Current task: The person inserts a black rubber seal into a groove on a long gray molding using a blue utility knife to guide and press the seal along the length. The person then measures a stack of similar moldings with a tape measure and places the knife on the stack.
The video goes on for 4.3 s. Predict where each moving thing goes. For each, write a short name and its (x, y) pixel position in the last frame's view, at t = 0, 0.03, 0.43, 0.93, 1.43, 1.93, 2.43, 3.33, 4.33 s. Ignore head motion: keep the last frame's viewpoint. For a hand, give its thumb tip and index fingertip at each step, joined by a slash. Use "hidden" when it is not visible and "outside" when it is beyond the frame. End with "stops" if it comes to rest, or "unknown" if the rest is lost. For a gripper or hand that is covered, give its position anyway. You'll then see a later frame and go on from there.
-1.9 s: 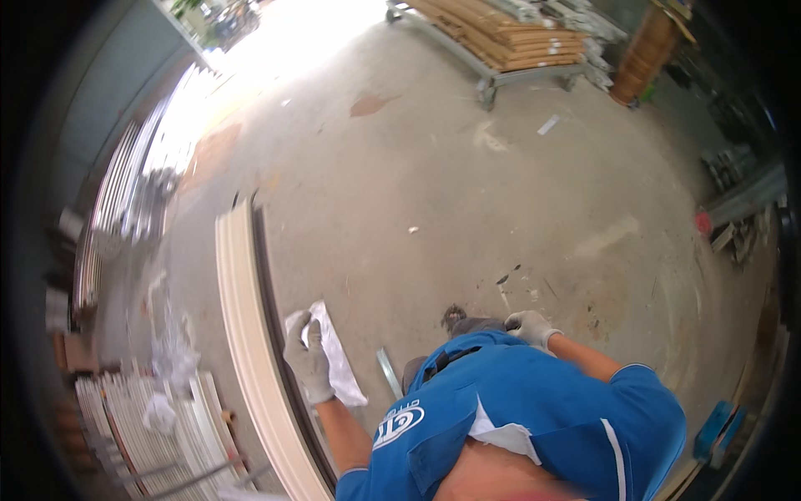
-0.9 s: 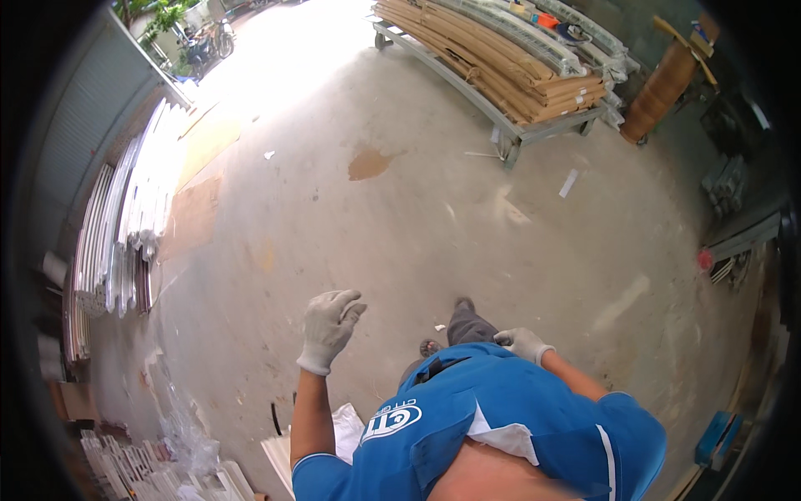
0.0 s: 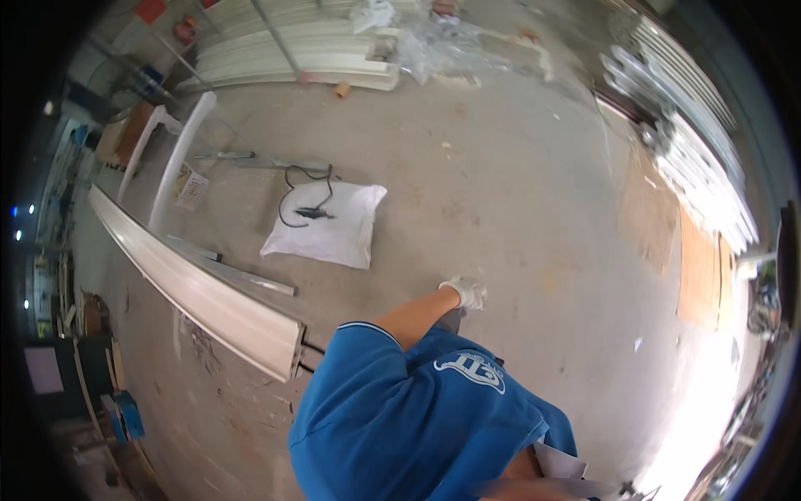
left hand: (482, 315)/(480, 309) (484, 301)/(481, 296) (487, 185)/(482, 187) (470, 162)/(464, 172) (472, 48)/(468, 54) (478, 19)/(472, 26) outside outside outside
right hand: (529, 404)/(529, 403) (534, 395)/(533, 394) (566, 309)/(566, 306) (588, 123)/(589, 125) (585, 124)/(585, 128) (593, 83)/(592, 84) (554, 14)/(554, 16) outside outside

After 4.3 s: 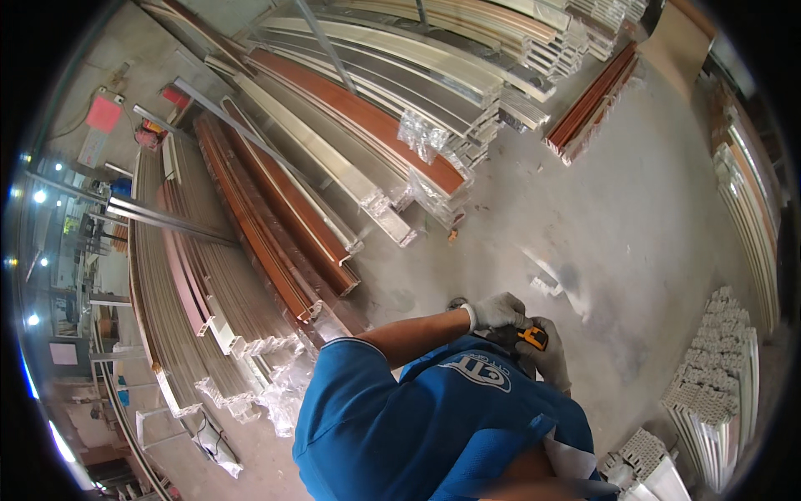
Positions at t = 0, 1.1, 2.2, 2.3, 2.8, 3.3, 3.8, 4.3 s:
yellow and black tape measure: (533, 338) (635, 168) (618, 111) (615, 115) (632, 103) (577, 43) (546, 32) (553, 26)
left hand: (531, 325)/(520, 328) (501, 74)/(499, 76) (575, 94)/(580, 106) (572, 89)/(576, 101) (490, 51)/(496, 57) (545, 61)/(549, 65) (525, 38)/(535, 47) (526, 33)/(531, 39)
right hand: (517, 345)/(531, 322) (620, 233)/(614, 224) (612, 133)/(607, 132) (611, 131)/(605, 129) (627, 150)/(622, 148) (596, 103)/(592, 101) (583, 86)/(579, 86) (622, 110)/(621, 109)

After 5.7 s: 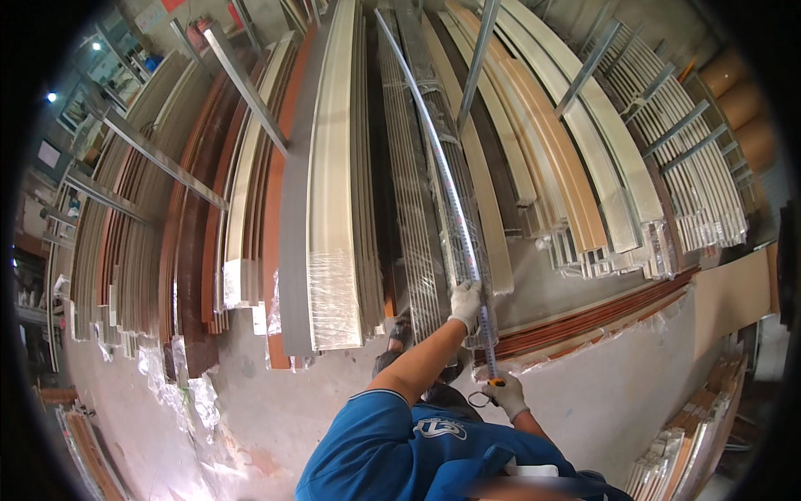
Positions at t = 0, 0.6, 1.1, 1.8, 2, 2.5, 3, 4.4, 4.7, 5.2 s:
yellow and black tape measure: (496, 385) (457, 340) (443, 231) (417, 180) (413, 169) (415, 176) (427, 195) (454, 317) (452, 317) (447, 303)
left hand: (480, 279)/(482, 284) (436, 154)/(438, 159) (384, 186)/(374, 171) (358, 206)/(345, 194) (359, 206)/(346, 194) (359, 204)/(345, 192) (356, 204)/(343, 190) (354, 198)/(341, 183) stops
right hand: (481, 389)/(488, 380) (446, 356)/(455, 347) (432, 223)/(436, 219) (407, 171)/(411, 171) (402, 159)/(407, 161) (404, 165)/(409, 168) (417, 184)/(421, 185) (442, 318)/(454, 314) (439, 319)/(452, 315) (436, 304)/(447, 298)

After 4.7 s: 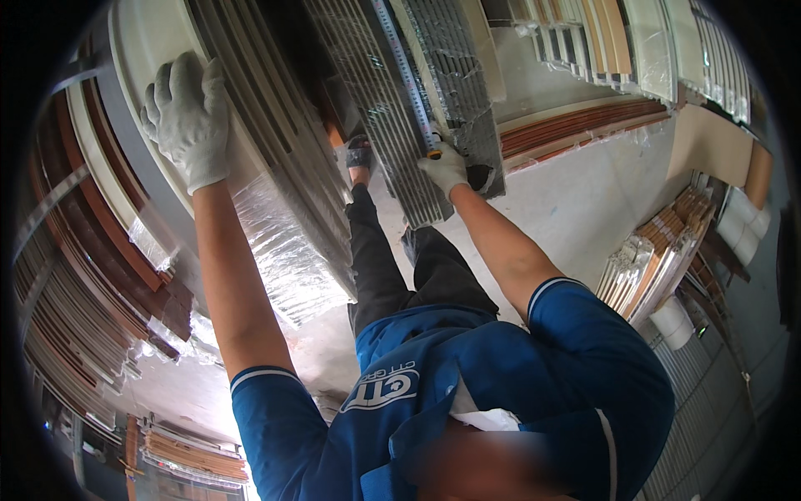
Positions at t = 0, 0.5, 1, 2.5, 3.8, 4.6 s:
yellow and black tape measure: (434, 154) (427, 140) outside (534, 298) (417, 361) (446, 328)
left hand: (219, 65)/(186, 53) (218, 66)/(187, 59) (226, 66)/(195, 54) (550, 247)/(551, 232) (310, 408)/(311, 388) (431, 348)/(427, 329)
right hand: (419, 162)/(432, 148) (412, 147)/(423, 130) (389, 1)/outside (501, 277)/(511, 254) (415, 347)/(396, 327) (444, 347)/(431, 319)

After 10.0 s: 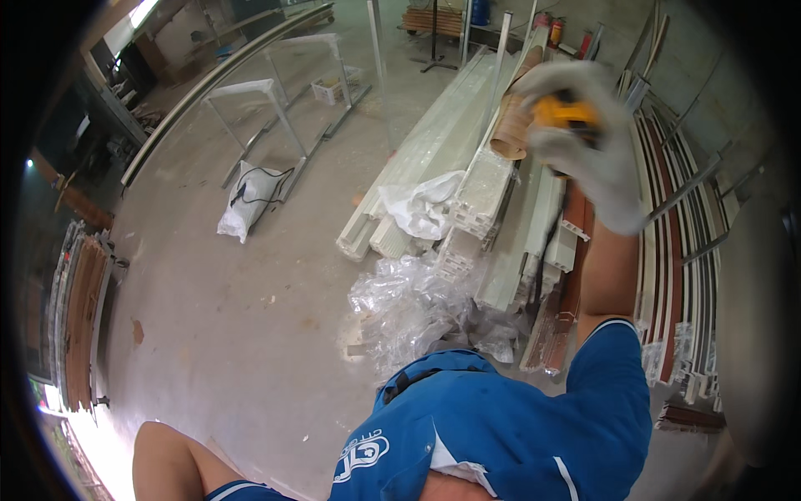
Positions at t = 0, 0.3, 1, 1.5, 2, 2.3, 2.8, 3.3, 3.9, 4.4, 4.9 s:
yellow and black tape measure: (566, 115) (480, 174) (489, 179) (489, 179) (489, 179) (489, 179) hidden hidden hidden hidden hidden
blue utility knife: hidden hidden hidden hidden hidden outside (658, 486) (696, 473) (708, 466) (713, 427) (715, 396)
right hand: (534, 148)/(548, 111) (465, 184)/(475, 167) (508, 383)/(515, 377) (489, 483)/(484, 483) outside outside outside (699, 468)/(695, 464) (711, 459)/(708, 459) (714, 421)/(710, 422) (714, 391)/(711, 394)

